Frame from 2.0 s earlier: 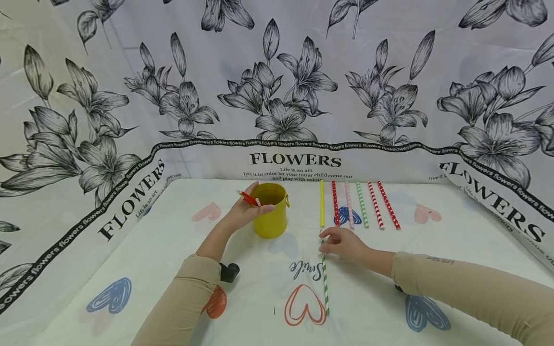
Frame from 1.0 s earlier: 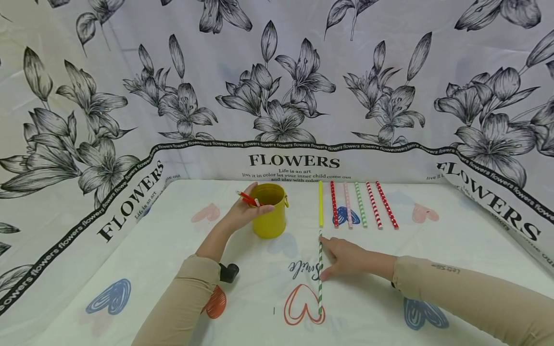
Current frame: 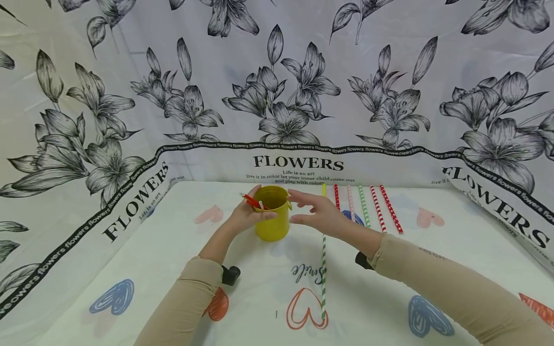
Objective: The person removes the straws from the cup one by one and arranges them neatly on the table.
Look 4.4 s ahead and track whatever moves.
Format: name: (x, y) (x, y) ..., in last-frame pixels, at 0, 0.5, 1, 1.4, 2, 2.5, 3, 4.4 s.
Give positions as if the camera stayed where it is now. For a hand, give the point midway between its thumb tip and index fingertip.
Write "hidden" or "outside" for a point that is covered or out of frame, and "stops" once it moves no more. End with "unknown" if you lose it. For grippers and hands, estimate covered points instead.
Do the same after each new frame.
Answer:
white straw with small red dots: (261, 205) (261, 205) (264, 204) (285, 199) (313, 184) (339, 189) (357, 216) (343, 267)
right hand: (282, 205) (252, 204) (257, 206) (280, 193) (322, 171) (345, 163) (355, 180) (332, 233)

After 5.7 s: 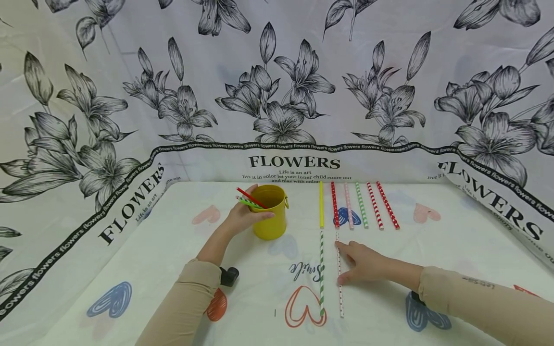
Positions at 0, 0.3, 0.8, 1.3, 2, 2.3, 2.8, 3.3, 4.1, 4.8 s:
solid red straw: (248, 197) (248, 197) (248, 197) (248, 197) (248, 197) (248, 197) (244, 196) (251, 198) (275, 189) (296, 177)
right hand: (330, 266) (331, 265) (322, 246) (293, 214) (249, 195) (237, 191) (233, 198) (242, 202) (266, 191) (296, 161)

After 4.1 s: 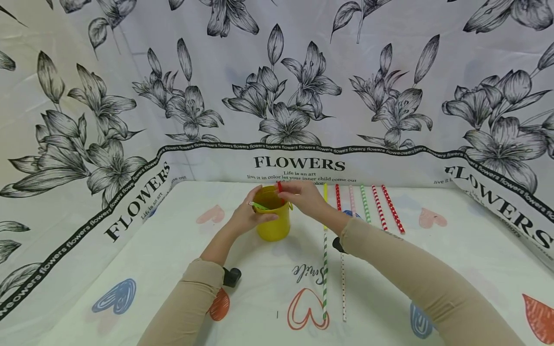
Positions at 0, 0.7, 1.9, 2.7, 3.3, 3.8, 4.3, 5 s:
solid red straw: (280, 189) (301, 178) (358, 222) (361, 270) (362, 283) (362, 283) (362, 280) (363, 278)
right hand: (271, 191) (301, 162) (352, 196) (348, 243) (349, 259) (351, 269) (352, 267) (351, 261)

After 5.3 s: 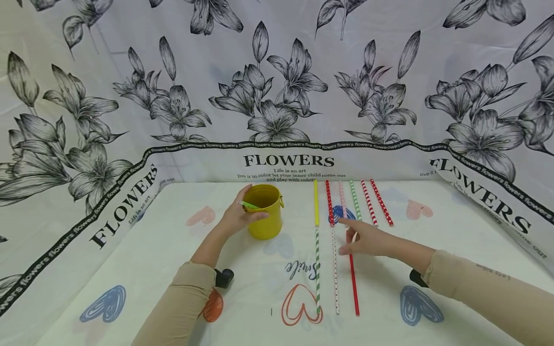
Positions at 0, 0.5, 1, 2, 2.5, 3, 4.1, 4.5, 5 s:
solid lime green straw: (252, 206) (252, 206) (252, 206) (252, 204) (275, 196) (293, 184) (357, 210) (365, 229) (369, 253)
right hand: (331, 237) (288, 212) (251, 207) (245, 208) (268, 193) (298, 173) (348, 175) (355, 195) (357, 216)

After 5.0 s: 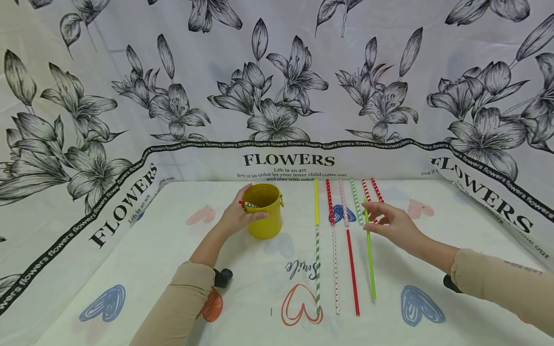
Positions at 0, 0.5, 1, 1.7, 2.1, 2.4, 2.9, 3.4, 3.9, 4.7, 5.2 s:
solid lime green straw: (370, 253) (371, 262) (377, 277) (376, 275) (375, 275) (375, 275) (369, 283) stops
right hand: (358, 215) (356, 230) (358, 248) (361, 258) (358, 256) (358, 255) (354, 245) (319, 215) (282, 201) (240, 204) (242, 207)

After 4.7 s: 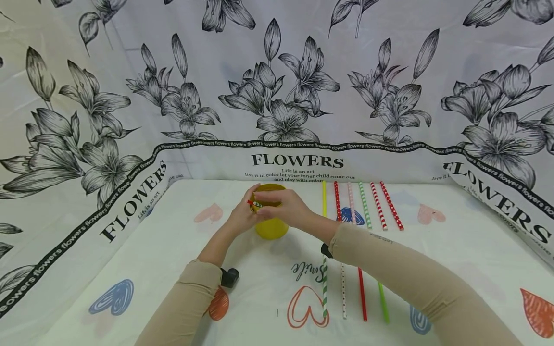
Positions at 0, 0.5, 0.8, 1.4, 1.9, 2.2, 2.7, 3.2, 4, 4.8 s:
green and white striped straw: (257, 204) (259, 205) (263, 203) (285, 195) (301, 181) (318, 174) (353, 185) (380, 206) (391, 230) (397, 261)
right hand: (249, 204) (251, 207) (255, 206) (280, 189) (307, 169) (326, 159) (353, 162) (370, 174) (382, 198) (382, 229)

